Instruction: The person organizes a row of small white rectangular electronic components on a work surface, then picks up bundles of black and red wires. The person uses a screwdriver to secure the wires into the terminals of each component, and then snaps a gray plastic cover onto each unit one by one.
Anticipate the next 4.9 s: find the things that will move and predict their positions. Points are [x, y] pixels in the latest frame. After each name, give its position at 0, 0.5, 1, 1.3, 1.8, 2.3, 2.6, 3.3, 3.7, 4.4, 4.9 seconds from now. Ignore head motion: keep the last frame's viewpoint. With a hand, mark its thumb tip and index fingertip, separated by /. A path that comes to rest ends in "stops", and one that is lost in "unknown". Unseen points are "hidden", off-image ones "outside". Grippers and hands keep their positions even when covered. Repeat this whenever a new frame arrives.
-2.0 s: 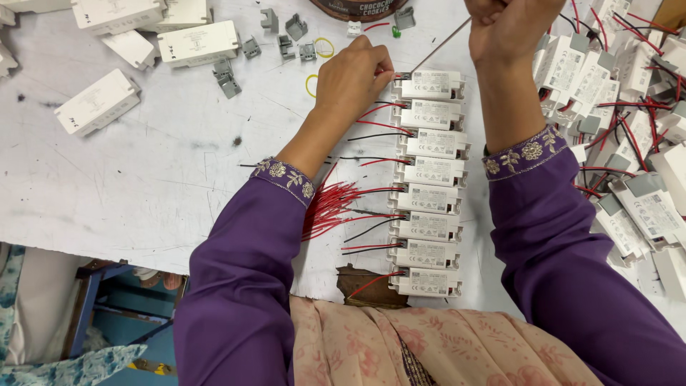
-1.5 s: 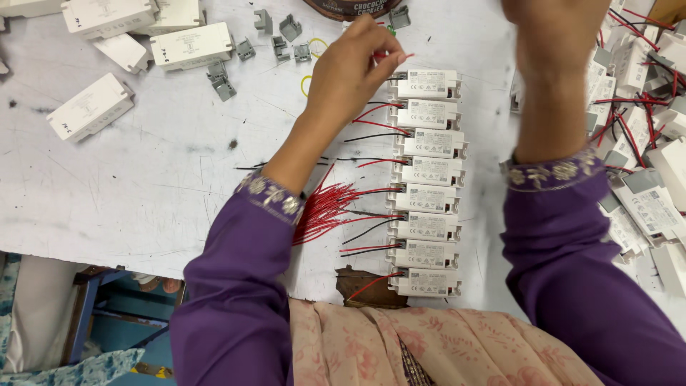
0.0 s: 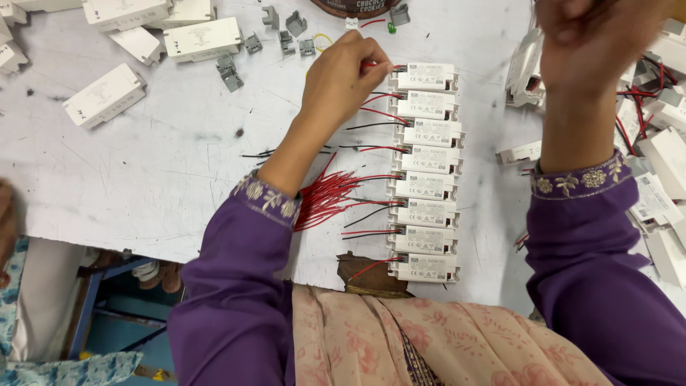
green-handled screwdriver: hidden [452, 21] [434, 19] [436, 27] [432, 22] [466, 16] [460, 32] [437, 48] [431, 50] [456, 81] [450, 202]
white rectangular LED driver: [424, 76] [424, 76] [424, 76] [424, 76] [424, 76] [425, 71] [404, 90] stops
short red wire: [379, 65] [393, 73] hidden hidden hidden [387, 49] [369, 71] stops
left hand: [391, 68]/[383, 69] [388, 74]/[383, 75] [393, 80]/[385, 79] [394, 80]/[386, 79] [393, 77]/[390, 78] [394, 62]/[385, 45] [396, 100]/[392, 83] [389, 103]/[384, 103] [388, 104]/[386, 105] [390, 99]/[388, 97] [260, 156]/[259, 147]
right hand: outside/[588, 24] outside/[530, 18] outside/[513, 22] outside/[522, 16] outside/[497, 30] outside/[550, 11] [603, 16]/[525, 48] [569, 26]/[502, 65] [563, 24]/[495, 67] outside/[517, 44] [465, 175]/[473, 175]

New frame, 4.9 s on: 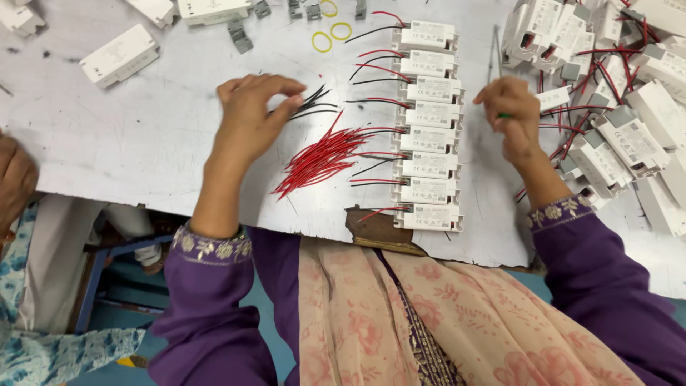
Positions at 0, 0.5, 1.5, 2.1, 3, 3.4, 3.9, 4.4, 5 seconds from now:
green-handled screwdriver: [496, 75] [476, 129] stops
white rectangular LED driver: [429, 217] [429, 217] [429, 217] [429, 217] [429, 217] [417, 222] [413, 208] stops
gray plastic cover: hidden hidden [354, 156] [382, 211] [433, 181] [405, 217] [397, 206] stops
gray plastic cover: hidden hidden [350, 168] [372, 204] hidden hidden hidden hidden hidden
gray plastic cover: hidden hidden [340, 181] [368, 226] hidden hidden hidden hidden hidden
left hand: [301, 97]/[300, 91] [312, 39]/outside [337, 148]/[352, 151] [364, 180]/[389, 188] [390, 212]/[388, 205] [386, 214]/[383, 208] stops
right hand: [493, 122]/[500, 124] [456, 156]/[455, 165] [401, 184]/[403, 153] [391, 202]/[387, 191] [433, 190]/[437, 172] [409, 221]/[412, 204] [409, 215]/[398, 205] [398, 215]/[391, 190] [400, 219]/[389, 200]

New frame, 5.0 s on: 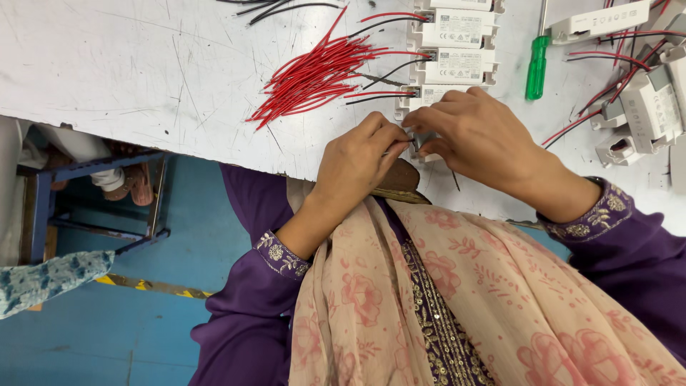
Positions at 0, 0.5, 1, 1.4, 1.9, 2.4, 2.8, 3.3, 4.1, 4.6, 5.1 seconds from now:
white rectangular LED driver: [442, 96] [442, 96] [442, 96] [442, 96] [442, 96] [442, 96] [442, 96] [442, 96] [456, 99] [456, 105] [466, 106]
white rectangular LED driver: [444, 143] [445, 137] [458, 133] [461, 136] [466, 133] [468, 144] stops
gray plastic cover: [424, 140] [422, 135] [428, 133] [432, 132] [438, 131] [439, 134] [441, 137] stops
gray plastic cover: hidden hidden hidden hidden hidden [400, 140] [414, 129] [441, 76] [428, 105] [425, 107] [431, 107]
gray plastic cover: hidden hidden hidden hidden hidden [383, 168] [375, 141] [363, 100] hidden hidden [377, 124]
left hand: [406, 144]/[401, 139] [403, 140]/[394, 133] [408, 146]/[399, 141] [407, 145]/[394, 141] [402, 146]/[391, 141] [381, 105]/[421, 104] [405, 128]/[410, 120] [398, 81]/[399, 78] [397, 115]/[396, 108] [398, 118]/[387, 108] [400, 121]/[382, 118]
right hand: [423, 152]/[411, 127] [421, 145]/[398, 112] [436, 77]/[428, 114] [453, 74]/[447, 118] [531, 73]/[515, 109] [411, 148]/[408, 124] [427, 127]/[418, 112] [437, 94]/[435, 57] [422, 118]/[417, 92] [463, 82]/[458, 81] [532, 25]/[528, 86]

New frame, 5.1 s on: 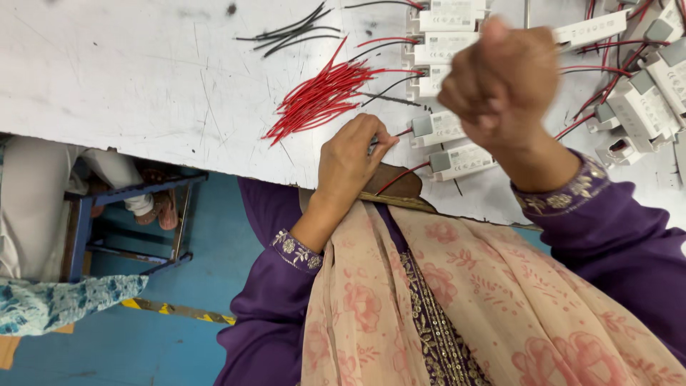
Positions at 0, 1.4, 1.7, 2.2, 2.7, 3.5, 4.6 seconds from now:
white rectangular LED driver: hidden outside outside outside outside outside [456, 28]
white rectangular LED driver: outside outside outside outside outside [425, 28] [459, 57]
white rectangular LED driver: [450, 15] [450, 15] [450, 15] [450, 15] [454, 31] [433, 61] [453, 88]
white rectangular LED driver: [444, 48] [444, 48] [444, 48] [444, 48] [447, 62] [437, 89] [449, 118]
white rectangular LED driver: [432, 83] [432, 83] [432, 83] [432, 83] [448, 95] [441, 118] [447, 156]
gray plastic cover: [373, 143] [346, 143] [351, 147] [368, 149] [371, 153] [376, 181] [421, 158]
left hand: [395, 139]/[377, 137] [373, 130]/[362, 134] [379, 135]/[368, 138] [393, 137]/[381, 138] [398, 143]/[384, 144] [388, 153]/[400, 154] [416, 171]/[414, 148]

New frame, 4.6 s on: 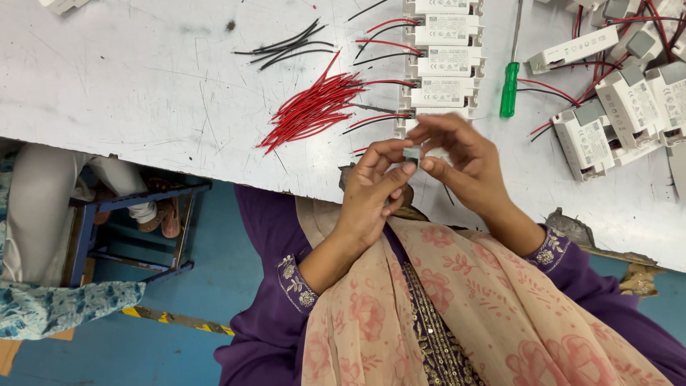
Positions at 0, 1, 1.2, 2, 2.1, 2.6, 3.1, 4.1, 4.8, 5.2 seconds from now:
white rectangular LED driver: [436, 153] [435, 156] [435, 157] [461, 161] [461, 160] [457, 170] [453, 168] [438, 149] [435, 155] [438, 142]
gray plastic cover: [412, 155] [417, 158] [421, 156] hidden hidden hidden [433, 168] [435, 158] hidden hidden
left hand: [407, 169]/[406, 146] [397, 162]/[393, 158] [398, 162]/[392, 159] [412, 177]/[407, 173] [411, 177]/[405, 173] [409, 178]/[402, 175] [407, 175]/[400, 172] [412, 160]/[398, 130] [428, 167]/[420, 138] [429, 152]/[423, 126]
right hand: [420, 162]/[417, 131] [418, 164]/[412, 142] [418, 166]/[412, 147] [421, 106]/[434, 150] [433, 102]/[447, 148] [434, 124]/[442, 168] [458, 143]/[462, 145] [431, 173]/[436, 137] [425, 168]/[426, 141] [430, 151]/[430, 129]

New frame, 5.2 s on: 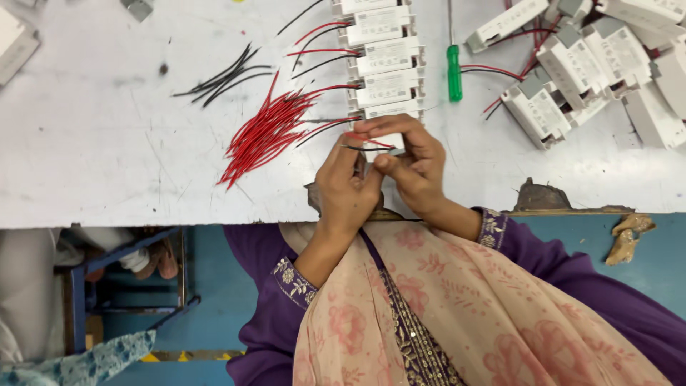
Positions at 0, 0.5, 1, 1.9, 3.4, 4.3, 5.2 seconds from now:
white rectangular LED driver: [389, 112] [389, 112] [389, 112] [389, 112] [386, 133] [380, 133] [386, 127]
white rectangular LED driver: [384, 145] [393, 116] hidden hidden hidden hidden hidden
gray plastic cover: hidden [353, 156] [342, 156] [359, 149] [370, 138] [368, 145] [370, 132]
left hand: [380, 155]/[366, 132] [389, 145]/[366, 104] [298, 138]/[338, 123] [359, 162]/[359, 153] [353, 151]/[347, 147] [365, 156]/[350, 129] [374, 141]/[357, 121]
right hand: [376, 157]/[372, 134] [397, 141]/[419, 83] unknown

